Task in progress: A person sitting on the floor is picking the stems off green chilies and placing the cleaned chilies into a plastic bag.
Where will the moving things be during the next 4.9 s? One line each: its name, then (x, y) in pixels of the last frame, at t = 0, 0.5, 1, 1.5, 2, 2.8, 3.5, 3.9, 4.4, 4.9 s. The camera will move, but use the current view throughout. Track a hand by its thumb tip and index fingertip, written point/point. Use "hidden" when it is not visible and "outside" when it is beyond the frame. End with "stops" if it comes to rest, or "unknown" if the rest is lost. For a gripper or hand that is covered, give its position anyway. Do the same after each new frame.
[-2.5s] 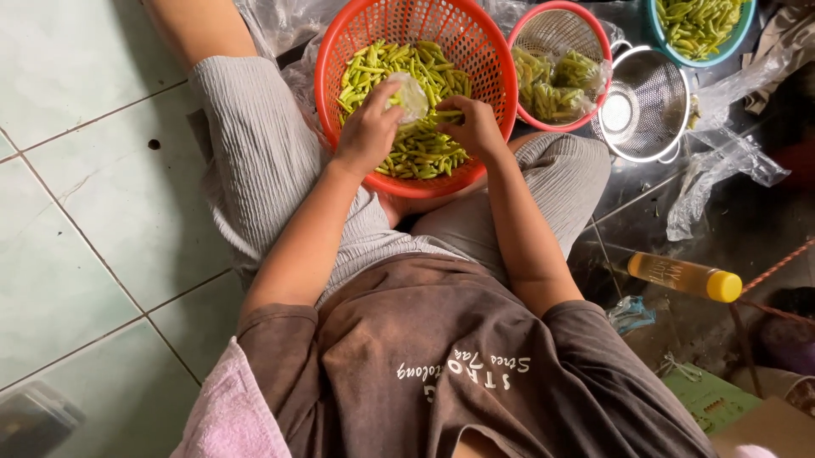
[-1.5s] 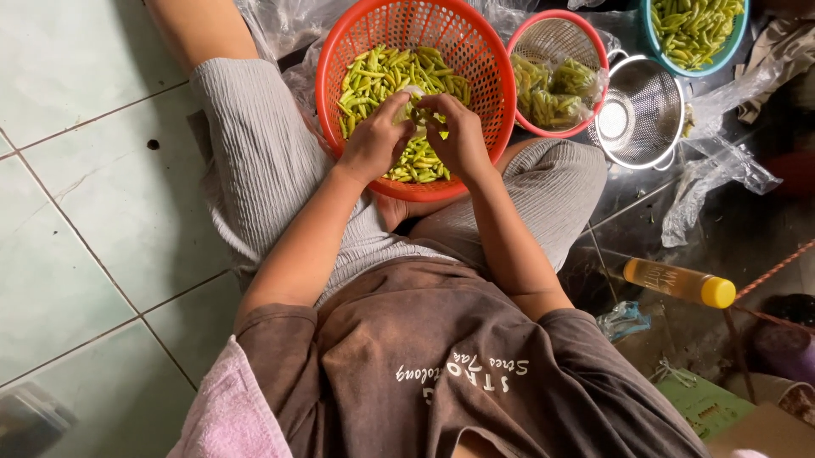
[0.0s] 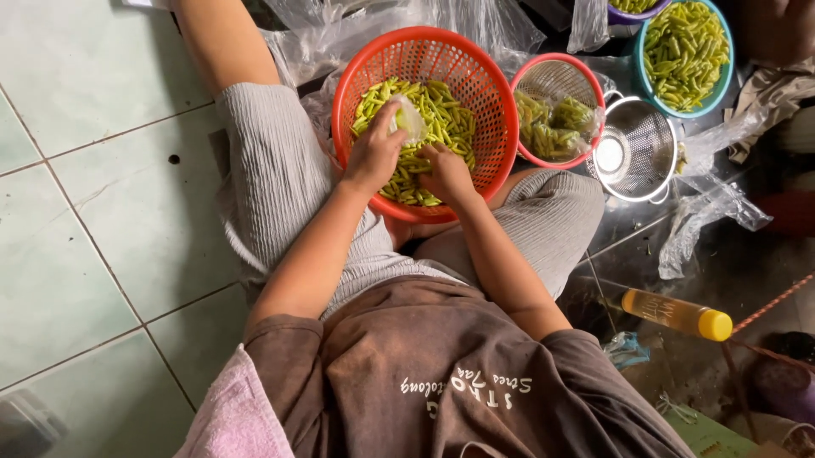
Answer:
small clear plastic bag of chilies: (406, 120) (412, 122) (417, 125) (420, 126) (420, 132) (417, 130) (388, 109) (392, 109) (410, 126) (422, 139)
green chili: hidden hidden hidden (423, 167) (437, 158) (423, 138) hidden hidden hidden hidden
green chili: hidden hidden hidden hidden hidden hidden hidden hidden (436, 147) (449, 130)
left hand: (403, 135)/(405, 134) (412, 140)/(411, 140) (418, 143)/(415, 144) (419, 145)/(417, 146) (414, 149)/(415, 147) (422, 152)/(423, 152) (387, 129)/(386, 126) (396, 129)/(396, 128) (407, 148)/(409, 148) (422, 154)/(415, 155)
right hand: (421, 179)/(420, 158) (424, 185)/(427, 165) (419, 182)/(423, 164) (412, 179)/(423, 168) (425, 166)/(436, 157) (425, 141)/(426, 121) (410, 173)/(403, 146) (405, 180)/(401, 163) (431, 155)/(433, 145) (445, 137)/(452, 120)

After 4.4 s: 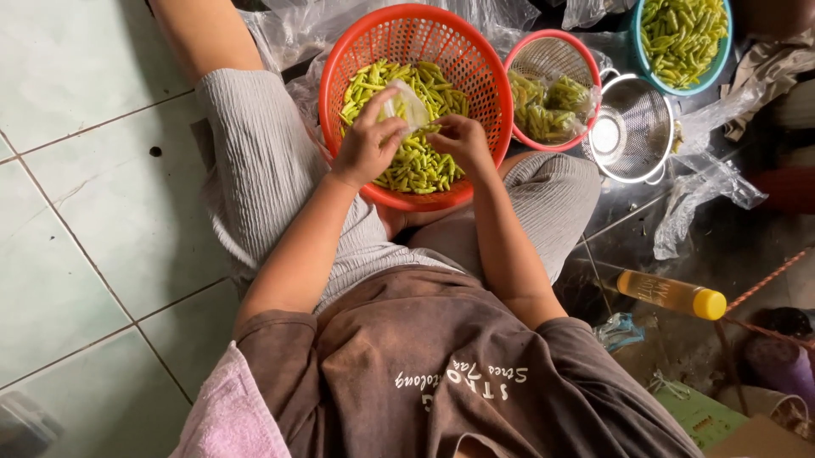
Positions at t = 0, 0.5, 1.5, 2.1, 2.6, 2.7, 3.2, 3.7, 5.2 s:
small clear plastic bag of chilies: (405, 108) (418, 121) (424, 116) (458, 110) (425, 119) (416, 141) (426, 150) (437, 148) (426, 108)
bunch of empty clear plastic bags: (293, 31) (293, 31) (293, 31) (293, 31) (293, 31) (293, 31) (293, 31) (293, 31) (241, 48)
green chili: (433, 129) (446, 111) hidden hidden hidden hidden hidden hidden hidden
left hand: (402, 131)/(404, 131) (418, 137)/(411, 138) (419, 128)/(408, 127) (467, 129)/(464, 124) (433, 150)/(424, 119) (436, 170)/(428, 165) (423, 169)/(418, 180) (421, 170)/(431, 166) (223, 83)/(188, 100)
right hand: (428, 138)/(429, 127) (442, 118)/(448, 101) (429, 134)/(437, 130) (409, 162)/(424, 102) (399, 141)/(406, 125) (415, 122)/(421, 124) (441, 129)/(468, 106) (554, 91)/(593, 63) (420, 122)/(436, 109)

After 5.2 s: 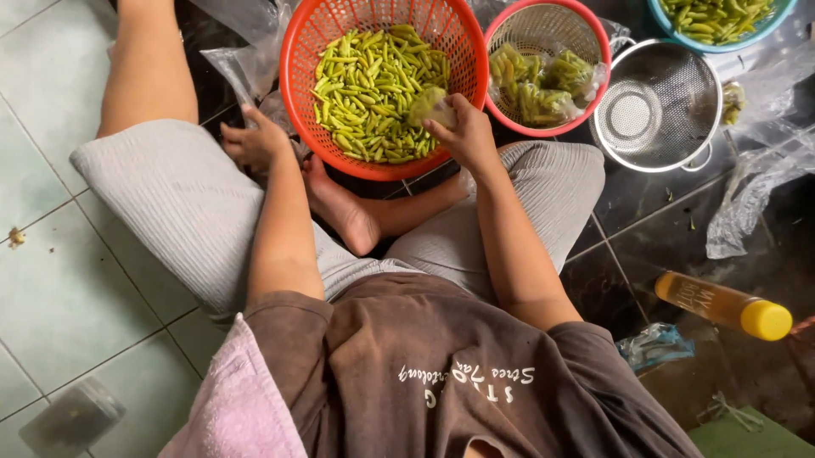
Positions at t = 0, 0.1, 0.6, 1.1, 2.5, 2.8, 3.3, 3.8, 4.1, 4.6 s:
small clear plastic bag of chilies: (430, 108) (431, 108) (445, 112) (449, 117) (421, 134) (429, 137) (403, 145) (423, 154) (415, 182) (420, 176)
flat labeled packet of plastic bags: hidden hidden hidden (94, 86) (93, 122) stops
bunch of empty clear plastic bags: (252, 70) (247, 59) (248, 51) stops
left hand: (244, 104)/(217, 124) (253, 91)/(250, 109) (121, 45)/(128, 30) (141, 74)/(122, 69) outside (410, 186)/(429, 191) (406, 151)/(414, 156) (413, 175)/(411, 172) (405, 169)/(411, 171) (417, 181)/(421, 185)
right hand: (424, 124)/(442, 107) (424, 126)/(442, 109) (457, 119)/(464, 118) (462, 120)/(468, 123) (437, 120)/(441, 123) (438, 136)/(442, 134) (426, 201)/(429, 181) (429, 170)/(429, 172) (422, 159)/(422, 163) (427, 161)/(416, 163)

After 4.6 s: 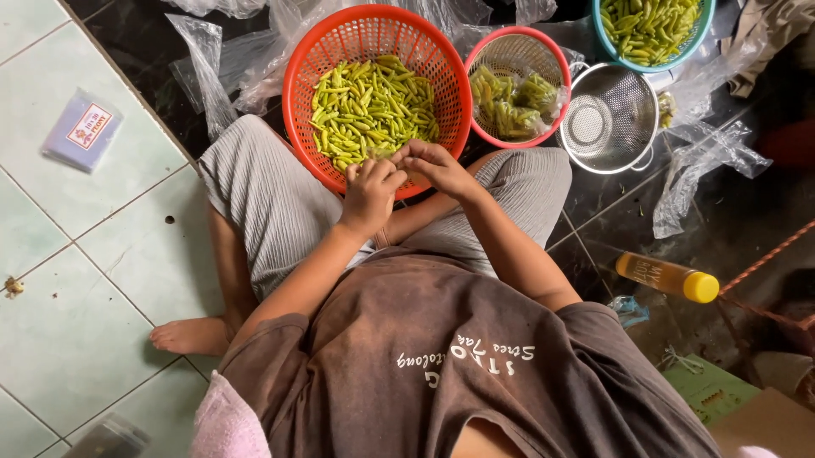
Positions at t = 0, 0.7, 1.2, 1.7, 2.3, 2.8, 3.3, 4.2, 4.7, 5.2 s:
small clear plastic bag of chilies: (399, 173) (390, 176) (396, 158) (399, 176) (374, 138) (378, 143) (397, 133) (396, 160) (402, 148) (407, 156)
left hand: (396, 178)/(401, 181) (387, 174)/(393, 166) (387, 158)/(388, 153) (394, 167)/(394, 162) (382, 154)/(378, 146) (363, 138)/(364, 132) (381, 149)/(383, 131) (393, 160)/(396, 151) (401, 158)/(397, 149) (406, 158)/(405, 147)
right hand: (404, 159)/(393, 161) (385, 176)/(388, 161) (400, 156)/(413, 135) (394, 159)/(402, 151) (398, 167)/(391, 161) (379, 136)/(387, 126) (386, 150)/(403, 117) (399, 157)/(400, 156) (404, 150)/(399, 151) (406, 152)/(411, 142)

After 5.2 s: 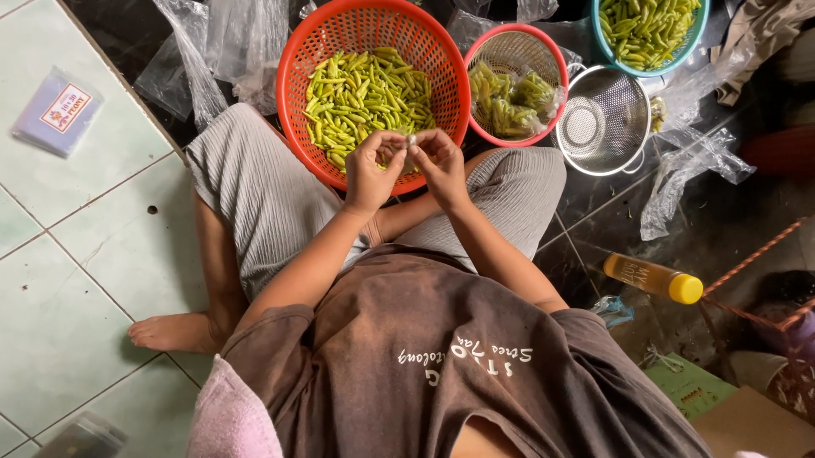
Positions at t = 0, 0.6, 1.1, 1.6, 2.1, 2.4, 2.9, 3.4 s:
small clear plastic bag of chilies: (407, 150) (387, 157) (493, 107) (519, 107) stops
bunch of empty clear plastic bags: (219, 53) (219, 53) (219, 53) (220, 16) outside outside (349, 70) (340, 74)
left hand: (406, 152)/(405, 141) (386, 150)/(381, 155) (246, 57)/(204, 42) (273, 61)/(184, 17) (248, 33)/(242, 15) outside (378, 122)/(359, 52) (240, 67)/(181, 64)
right hand: (406, 146)/(411, 136) (398, 152)/(386, 143) (509, 129)/(518, 118) (509, 165)/(517, 151) (508, 160)/(516, 154) (501, 153)/(507, 148) (495, 155)/(500, 152) (479, 159)/(485, 152)

